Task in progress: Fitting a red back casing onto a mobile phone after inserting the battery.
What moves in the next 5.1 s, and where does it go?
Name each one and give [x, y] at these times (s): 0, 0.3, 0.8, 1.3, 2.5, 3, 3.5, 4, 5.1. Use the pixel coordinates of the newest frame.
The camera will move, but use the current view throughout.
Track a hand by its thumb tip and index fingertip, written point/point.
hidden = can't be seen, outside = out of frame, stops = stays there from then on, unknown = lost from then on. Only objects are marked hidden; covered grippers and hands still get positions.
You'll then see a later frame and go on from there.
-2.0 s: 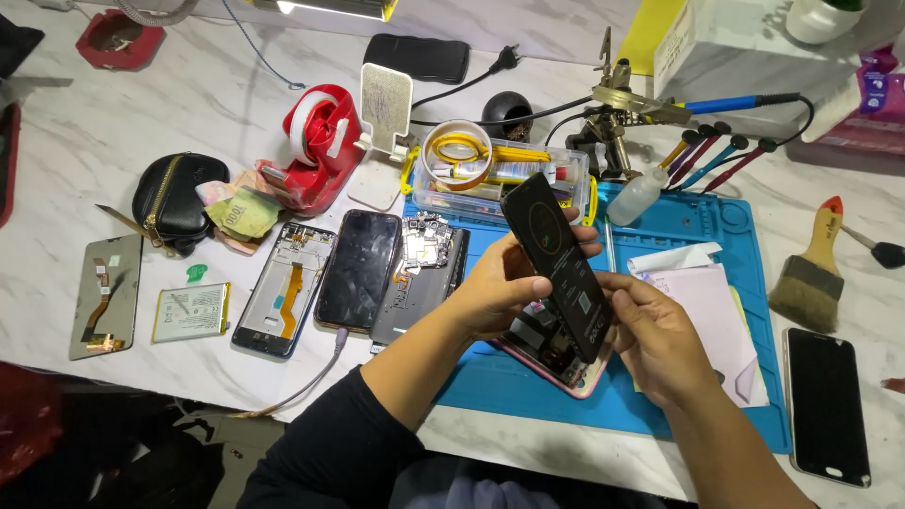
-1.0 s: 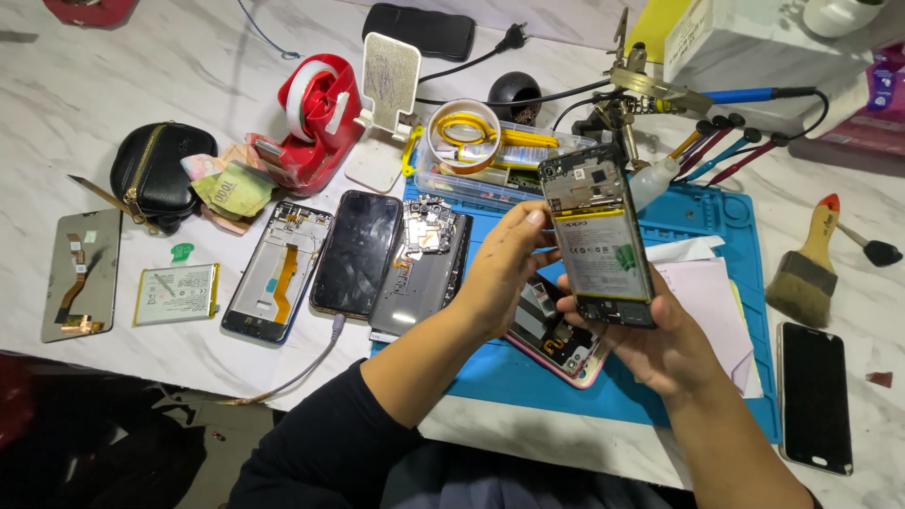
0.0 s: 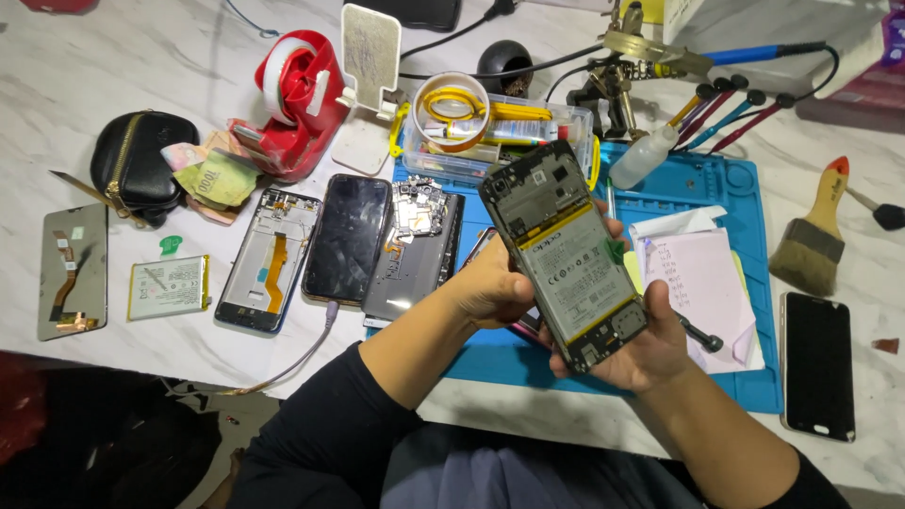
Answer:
black Oppo phone with exposed battery: [563, 257] [450, 188] [461, 157] [468, 159] [365, 147] [402, 161] [407, 162] [412, 160] [510, 183]
red phone back casing: [523, 322] [523, 322] [523, 322] [523, 322] [514, 295] [527, 283] [541, 280] [539, 289] [640, 235]
left hand: [523, 289]/[601, 208] [384, 226]/[494, 134] [469, 199]/[464, 123] [477, 192]/[467, 126] [310, 193]/[403, 101] [367, 216]/[428, 107] [367, 209]/[428, 105] [375, 210]/[437, 108] [479, 194]/[532, 152]
right hand: [663, 285]/[558, 245] [696, 228]/[688, 210] [622, 227]/[626, 231] [646, 220]/[647, 219] [568, 280]/[567, 274] [589, 266]/[586, 259] [599, 265]/[597, 246] [593, 281]/[582, 272] [690, 251]/[708, 227]

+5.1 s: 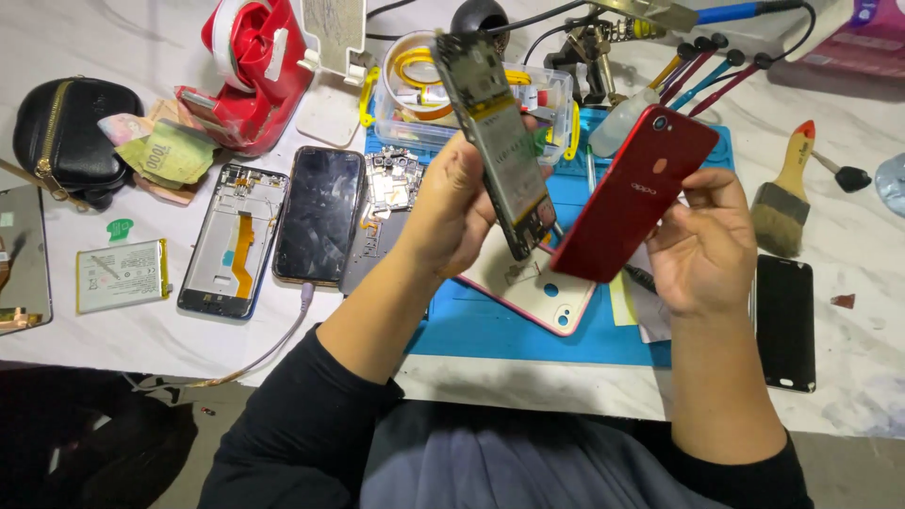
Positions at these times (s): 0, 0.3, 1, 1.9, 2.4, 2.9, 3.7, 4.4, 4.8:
black Oppo phone with exposed battery: [495, 144] [565, 215] [593, 250] [577, 226] [580, 214] [578, 215] [580, 214] [585, 220] [587, 221]
red phone back casing: [635, 195] [678, 231] [674, 235] [688, 173] [679, 168] [682, 174] [686, 182] [701, 182] [701, 184]
left hand: [463, 155]/[517, 111] [554, 204]/[578, 184] [597, 245]/[611, 222] [588, 236]/[582, 196] [590, 251]/[569, 187] [599, 273]/[569, 185] [600, 283]/[575, 183] [601, 292]/[585, 184] [598, 298]/[587, 186]
right hand: [675, 214]/[694, 188] [708, 183]/[645, 173] [660, 214]/[664, 159] [624, 250]/[622, 199] [628, 253]/[609, 199] [623, 247]/[599, 215] [627, 256]/[592, 227] [641, 262]/[594, 244] [635, 272]/[599, 251]

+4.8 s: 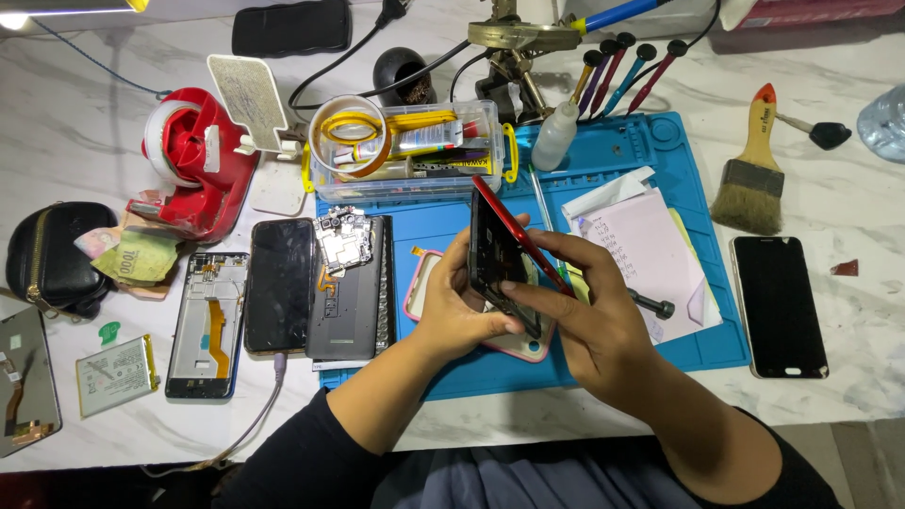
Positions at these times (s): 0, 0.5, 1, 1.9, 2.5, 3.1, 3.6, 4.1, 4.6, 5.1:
black Oppo phone with exposed battery: [498, 257] [496, 257] [492, 255] [494, 257] [492, 257] [488, 263] [486, 268] [484, 274] stops
red phone back casing: [522, 236] [520, 238] [518, 241] [523, 243] [525, 245] [523, 248] [523, 252] [528, 259] [522, 254] [516, 252]
left hand: [525, 331]/[503, 217] [516, 333]/[498, 216] [515, 330]/[492, 218] [516, 331]/[495, 214] [514, 329]/[494, 213] [508, 336]/[506, 225] [508, 338]/[508, 220] [504, 338]/[524, 230] [511, 340]/[513, 227] [511, 340]/[508, 224]

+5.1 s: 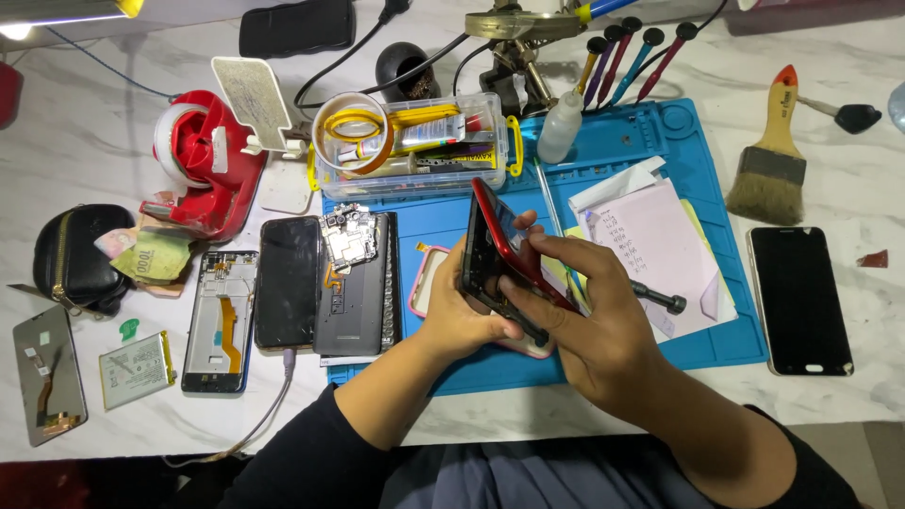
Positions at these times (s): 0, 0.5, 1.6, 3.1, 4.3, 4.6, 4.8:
black Oppo phone with exposed battery: [491, 269] [490, 266] [484, 257] [486, 275] [476, 272] [483, 282] [483, 297]
red phone back casing: [516, 246] [519, 252] [502, 239] [504, 253] [498, 254] [500, 256] [502, 272]
left hand: [512, 335]/[510, 218] [509, 336]/[508, 222] [508, 335]/[498, 219] [520, 355]/[497, 230] [510, 337]/[494, 224] [529, 339]/[476, 237] [536, 327]/[482, 246]
right hand: [543, 309]/[510, 280] [541, 308]/[504, 285] [538, 303]/[504, 283] [517, 328]/[503, 308] [524, 335]/[503, 302] [528, 346]/[518, 312] [524, 346]/[522, 335]

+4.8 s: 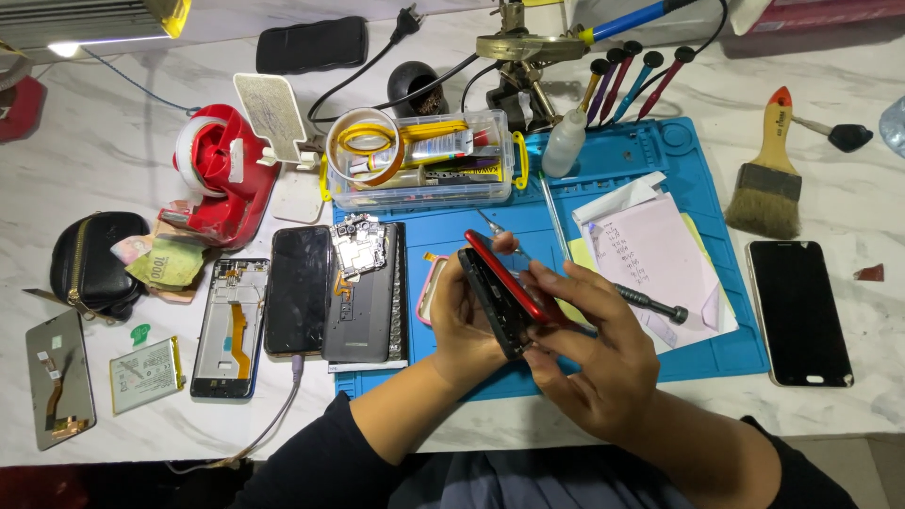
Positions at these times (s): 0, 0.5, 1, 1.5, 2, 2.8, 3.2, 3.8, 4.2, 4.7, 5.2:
black Oppo phone with exposed battery: [493, 303] [493, 332] [495, 341] [495, 354] [496, 357] [494, 360] [489, 365] [490, 276] [473, 272] [477, 271] [473, 259]
red phone back casing: [512, 279] [519, 303] [518, 314] [519, 323] [520, 325] [521, 333] [512, 336] [505, 258] [493, 254] [486, 259] [482, 249]
left hand: [544, 333]/[492, 255] [541, 326]/[483, 266] [526, 311]/[484, 269] [508, 312]/[481, 273] [521, 316]/[473, 277] [459, 310]/[482, 277] [469, 315]/[475, 277] [523, 330]/[488, 233] [513, 320]/[498, 233] [479, 303]/[478, 221] [478, 292]/[482, 218]
right hand: [533, 350]/[532, 340] [531, 379]/[540, 361] [532, 377]/[535, 363] [529, 392]/[539, 370] [530, 394]/[535, 375] [527, 389]/[541, 382] [524, 398]/[536, 392] [552, 316]/[541, 306] [525, 318]/[521, 294] [523, 326]/[513, 270] [512, 327]/[505, 270]

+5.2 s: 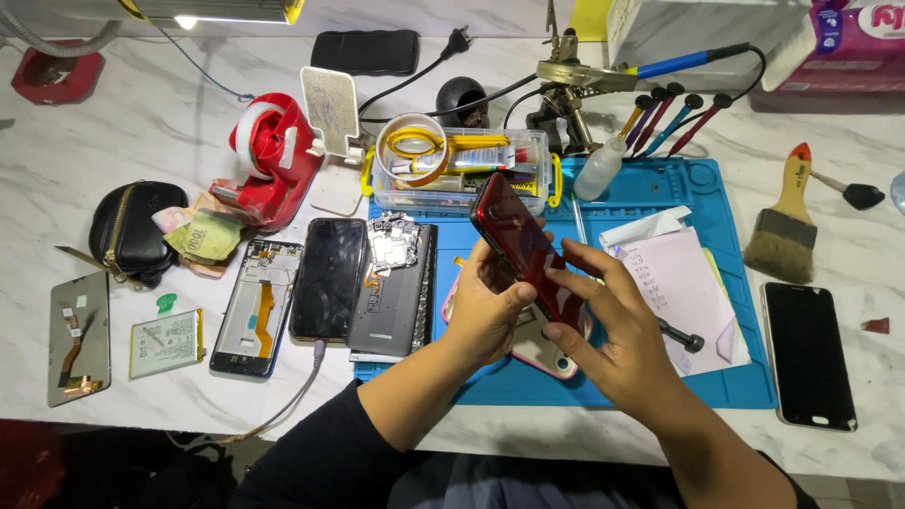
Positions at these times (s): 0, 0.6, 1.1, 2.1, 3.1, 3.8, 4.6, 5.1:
black Oppo phone with exposed battery: [519, 259] [522, 254] [515, 258] [523, 247] [497, 248] [487, 251] [495, 257] [491, 250]
red phone back casing: [529, 250] [532, 247] [525, 252] [539, 244] [507, 239] [498, 244] [505, 249] [500, 243]
left hand: [525, 288]/[526, 224] [534, 291]/[534, 234] [524, 280]/[537, 232] [544, 265]/[512, 211] [500, 236]/[504, 227] [476, 232]/[511, 235] [476, 232]/[525, 245] [463, 226]/[525, 236]
right hand: [552, 326]/[549, 272] [538, 326]/[543, 270] [533, 341]/[535, 268] [545, 309]/[549, 259] [553, 311]/[552, 293] [552, 308]/[557, 289] [556, 307]/[552, 284] [564, 297]/[560, 285]

